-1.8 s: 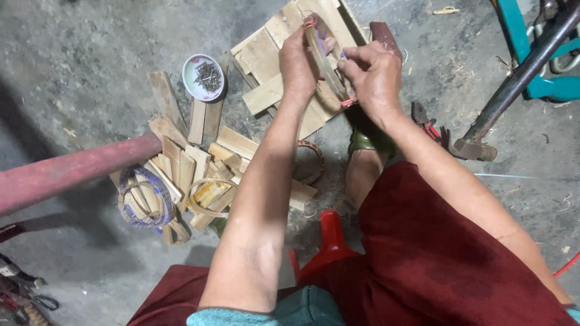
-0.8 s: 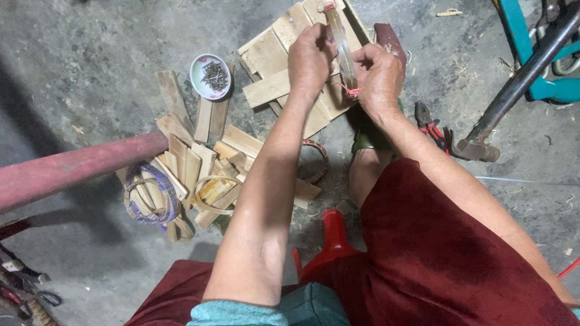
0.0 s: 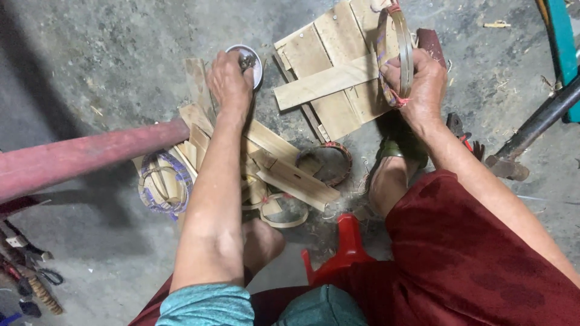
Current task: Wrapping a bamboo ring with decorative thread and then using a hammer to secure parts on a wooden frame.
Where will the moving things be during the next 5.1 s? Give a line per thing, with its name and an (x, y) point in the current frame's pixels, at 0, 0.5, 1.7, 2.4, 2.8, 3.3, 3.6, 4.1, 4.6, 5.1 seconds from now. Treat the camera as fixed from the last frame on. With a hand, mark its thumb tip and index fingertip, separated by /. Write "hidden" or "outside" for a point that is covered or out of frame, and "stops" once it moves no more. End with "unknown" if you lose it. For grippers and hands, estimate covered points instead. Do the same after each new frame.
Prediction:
bamboo ring tied with red thread: (395, 56) (395, 59) (396, 61) (395, 62) (392, 63) (387, 63) (387, 64) (375, 68) (368, 62) (376, 65)
small metal nail: hidden hidden hidden (246, 77) (251, 86) (320, 82) (358, 73) hidden hidden hidden
left hand: (246, 73)/(241, 57) (233, 71)/(234, 60) (242, 76)/(246, 75) (241, 80)/(246, 83) (248, 85)/(245, 75) (321, 74)/(318, 57) (354, 72)/(356, 61) (384, 64)/(387, 52) (376, 70)/(383, 59) (380, 66)/(383, 62)

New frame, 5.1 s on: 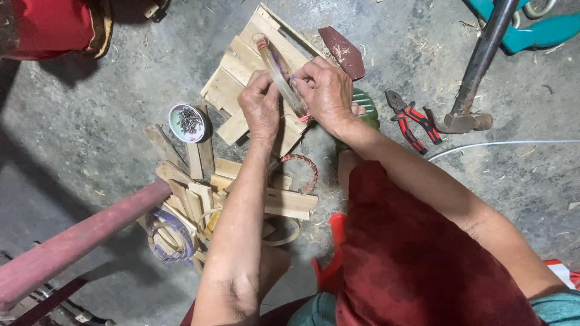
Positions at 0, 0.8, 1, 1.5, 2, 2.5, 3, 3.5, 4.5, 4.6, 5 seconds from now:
bamboo ring tied with red thread: (282, 80) (279, 85) (280, 81) (284, 72) (288, 69) (281, 77) (272, 89) (273, 87) (271, 75) stops
right hand: (297, 81)/(302, 82) (297, 80)/(294, 78) (296, 79)/(296, 78) (287, 83)/(294, 81) (281, 78)/(286, 82) (298, 97)/(293, 80) (294, 92)/(289, 77) (292, 88)/(284, 76) (349, 48)/(345, 37) (360, 53)/(357, 43) (284, 80)/(279, 77)

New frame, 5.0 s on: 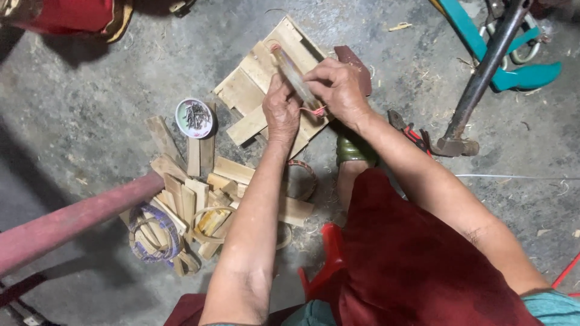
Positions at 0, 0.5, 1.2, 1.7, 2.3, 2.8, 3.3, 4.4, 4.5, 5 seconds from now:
bamboo ring tied with red thread: (297, 80) (305, 79) (309, 76) (313, 77) (296, 83) (291, 91) (287, 91) (288, 79) stops
left hand: (306, 89)/(305, 76) (296, 94)/(304, 84) (306, 96)/(302, 77) (301, 94)/(303, 87) (296, 93)/(299, 75) (302, 93)/(301, 84) (300, 94)/(298, 89) (305, 91)/(300, 81) stops
right hand: (306, 86)/(303, 82) (300, 95)/(305, 85) (311, 93)/(322, 96) (310, 88)/(311, 90) (320, 78)/(317, 75) (316, 97)/(304, 85) (313, 97)/(300, 89) (308, 86)/(308, 82) (345, 63)/(353, 50) (464, 94)/(486, 84)

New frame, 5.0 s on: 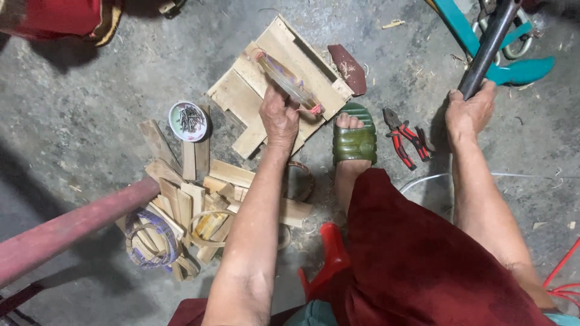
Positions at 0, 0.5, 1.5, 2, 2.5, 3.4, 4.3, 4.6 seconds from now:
bamboo ring tied with red thread: (286, 81) (284, 80) (293, 79) (298, 79) (301, 76) (302, 77) (300, 78) (297, 79)
claw hammer with dark handle: (478, 69) (484, 24) (379, 99) (359, 94) (356, 109) (358, 111) (372, 94) (370, 97)
left hand: (296, 93)/(293, 80) (295, 92)/(291, 79) (299, 89)/(296, 93) (299, 90)/(297, 88) (296, 95)/(294, 87) (298, 92)/(294, 88) (298, 90)/(298, 86) (298, 91)/(295, 92)
right hand: (457, 92)/(479, 82) (433, 35)/(449, 10) (376, 75)/(375, 82) (350, 100)/(347, 63) (352, 110)/(344, 81) (351, 113)/(346, 83) (366, 104)/(364, 76) (371, 107)/(371, 83)

